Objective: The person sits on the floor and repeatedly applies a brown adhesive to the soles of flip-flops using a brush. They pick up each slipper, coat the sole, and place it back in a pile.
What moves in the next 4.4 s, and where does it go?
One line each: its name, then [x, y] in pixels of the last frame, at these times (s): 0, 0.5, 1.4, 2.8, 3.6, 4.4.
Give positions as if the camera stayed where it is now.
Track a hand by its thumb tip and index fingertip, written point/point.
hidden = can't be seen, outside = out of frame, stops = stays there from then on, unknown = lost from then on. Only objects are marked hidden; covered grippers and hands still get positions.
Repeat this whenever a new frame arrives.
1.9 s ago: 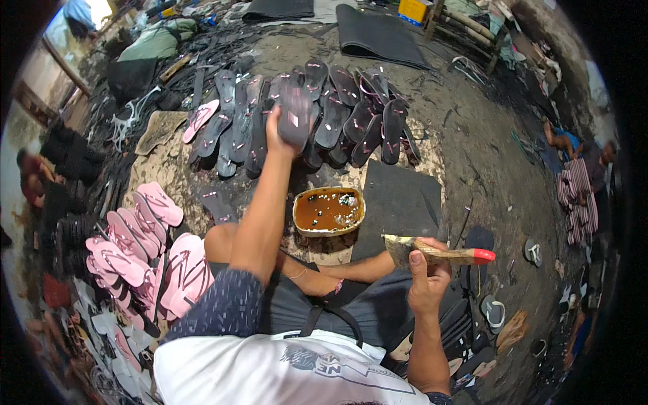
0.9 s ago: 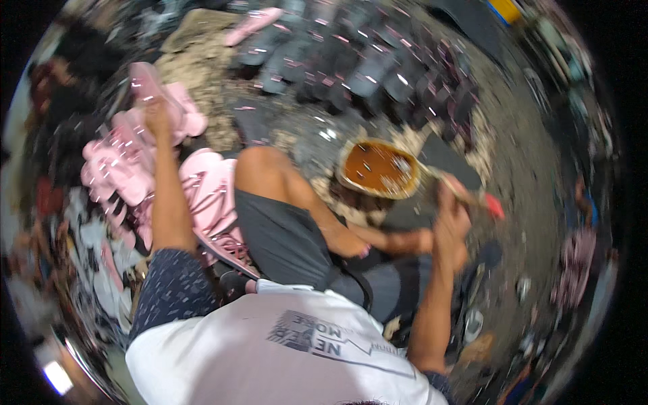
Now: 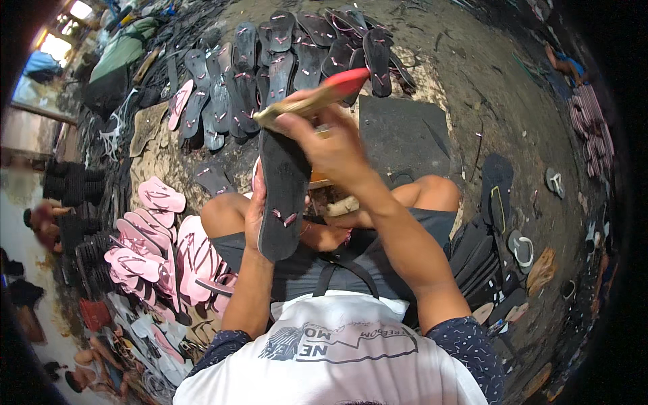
red-tipped wooden brush: [312, 99] [342, 94] [291, 95] [422, 136] [328, 146] [311, 164]
pink flip-flop with black sole: [282, 190] [284, 184] [288, 162] hidden hidden hidden
pink flip-flop with black sole: [162, 195] [162, 195] [162, 195] [157, 178] [140, 255] [280, 165]
left hand: [251, 178]/[266, 152] [254, 190]/[270, 165] [249, 148]/[280, 126] [145, 185]/[144, 182] [136, 245]/[126, 237] [254, 164]/[279, 145]
right hand: [298, 122]/[302, 106] [314, 115]/[317, 103] [277, 138]/[279, 116] [400, 140]/[402, 131] [330, 153]/[332, 143] [292, 178]/[293, 162]

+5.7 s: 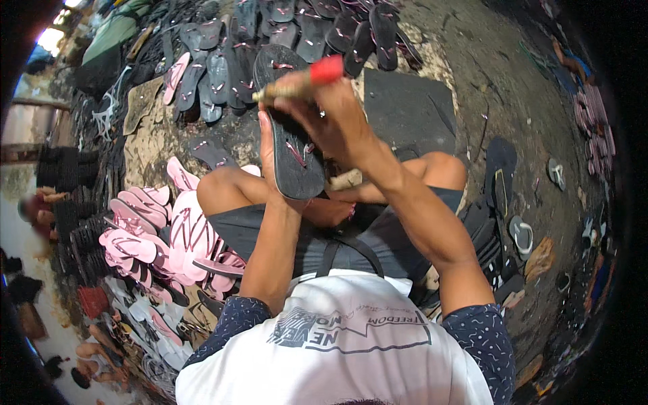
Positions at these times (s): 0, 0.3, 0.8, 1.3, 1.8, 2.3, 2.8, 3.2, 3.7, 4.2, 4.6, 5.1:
red-tipped wooden brush: [298, 83] [394, 150] [436, 136] [353, 104] [392, 112] [305, 144] [348, 47] [310, 189] [320, 184] [433, 131] [434, 115] [328, 110]
pink flip-flop with black sole: [290, 124] [258, 101] [184, 84] stops
pink flip-flop with black sole: [213, 155] [213, 155] [213, 155] [165, 150] [180, 170] [277, 141] [282, 156] [239, 116] [275, 121] [212, 67] stops
pink flip-flop with black sole: [181, 176] [181, 176] [181, 176] [181, 176] [181, 176] [181, 176] [181, 176] [181, 176] [181, 176] [181, 176] [180, 178] [165, 195]
left hand: [248, 121]/[274, 97] [227, 96]/[253, 81] [196, 136]/[195, 158] [173, 170]/[151, 161] [192, 190]/[188, 171] [250, 151]/[266, 128] [247, 169]/[270, 144] [213, 132]/[250, 107] [248, 122]/[270, 110] [179, 105]/[188, 103] [193, 179]/[186, 182] [152, 210]/[148, 186]
right hand: [283, 125]/[276, 110] [356, 167]/[359, 152] [410, 135]/[415, 125] [345, 117]/[349, 107] [392, 116]/[394, 106] [287, 157]/[287, 138] [314, 68]/[313, 53] [287, 206]/[285, 187] [302, 196]/[294, 181] [401, 134]/[407, 119] [415, 113]/[415, 99] [329, 121]/[330, 112]

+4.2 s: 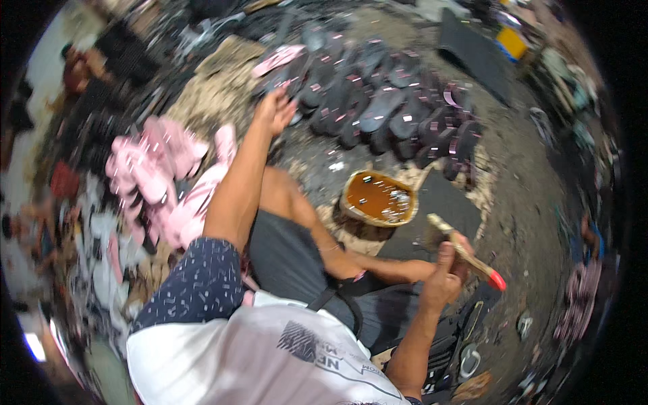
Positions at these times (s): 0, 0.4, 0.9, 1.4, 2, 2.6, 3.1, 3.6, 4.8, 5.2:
red-tipped wooden brush: [465, 254] [471, 242] [390, 184] [482, 220] [437, 158] [403, 207] [366, 212] [474, 270] [438, 218] [402, 183]
pink flip-flop with black sole: [225, 145] [228, 148] [231, 168] [247, 174] [357, 217] [354, 180] [362, 177] [371, 91] stops
pink flip-flop with black sole: [142, 172] [142, 172] [142, 172] [142, 172] [142, 172] [142, 172] [142, 172] [142, 172] [262, 176] [360, 212]
left hand: [271, 86]/[279, 90] [233, 154]/[224, 152] [199, 164]/[207, 139] [243, 188]/[242, 166] [314, 190]/[344, 188] [315, 161]/[355, 169] [337, 165]/[369, 172] [337, 94]/[347, 100] [258, 185]/[263, 166] [323, 185]/[354, 190]
right hand: [443, 244]/[452, 234] [459, 234]/[464, 222] [387, 193]/[391, 186] [467, 214]/[468, 211] [410, 167]/[415, 156] [368, 216]/[380, 198] [348, 221]/[353, 206] [455, 263]/[462, 253] [437, 215]/[441, 207] [375, 194]/[381, 181]

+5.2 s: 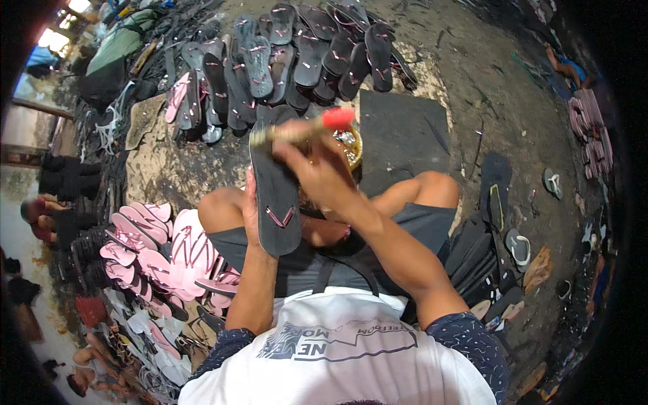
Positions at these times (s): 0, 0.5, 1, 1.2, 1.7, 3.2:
red-tipped wooden brush: [302, 130] [343, 127] [300, 218] [288, 211] [360, 205] [369, 118]
pink flip-flop with black sole: [275, 182] [283, 189] [250, 163] [264, 157] [278, 130] [292, 58]
left hand: [245, 178]/[276, 163] [248, 193]/[269, 174] [225, 156]/[258, 142] [237, 154]/[268, 144] [257, 117]/[280, 108] [216, 239]/[201, 221]
right hand: [280, 157]/[280, 142] [324, 129]/[320, 120] [284, 236]/[279, 221] [282, 224]/[280, 206] [328, 228]/[326, 213] [358, 137]/[359, 125]

